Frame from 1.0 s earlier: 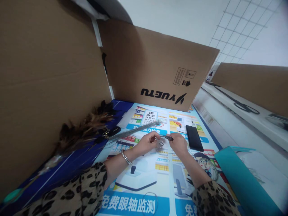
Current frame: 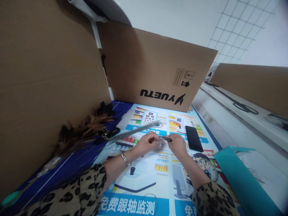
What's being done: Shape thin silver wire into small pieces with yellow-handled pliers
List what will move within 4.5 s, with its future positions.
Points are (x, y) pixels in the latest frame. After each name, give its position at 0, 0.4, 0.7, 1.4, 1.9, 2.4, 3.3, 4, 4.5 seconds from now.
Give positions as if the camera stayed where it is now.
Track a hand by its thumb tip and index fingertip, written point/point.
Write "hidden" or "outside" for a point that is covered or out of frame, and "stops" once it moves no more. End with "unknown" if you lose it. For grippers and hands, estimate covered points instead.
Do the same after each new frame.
left hand: (159, 143)/(159, 142) (158, 143)/(159, 143) (158, 144)/(158, 144) (157, 142)/(158, 142) (156, 142)/(157, 142) (158, 142)/(158, 141) (156, 137)/(157, 139) stops
right hand: (168, 137)/(169, 139) (168, 137)/(169, 139) (167, 138)/(167, 139) (167, 138)/(167, 139) (168, 137)/(169, 140) (168, 137)/(169, 140) (169, 141)/(169, 141) (163, 139)/(163, 140) (161, 142)/(160, 142)

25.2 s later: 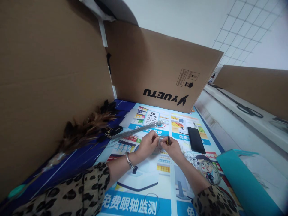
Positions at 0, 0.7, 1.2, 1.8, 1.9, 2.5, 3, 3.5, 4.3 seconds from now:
right hand: (162, 143)/(163, 143) (162, 143)/(163, 144) (162, 143)/(163, 143) (163, 142)/(163, 142) (163, 142)/(163, 142) (163, 142)/(162, 142) (164, 142)/(162, 143) (164, 142)/(163, 144) (162, 143)/(160, 138)

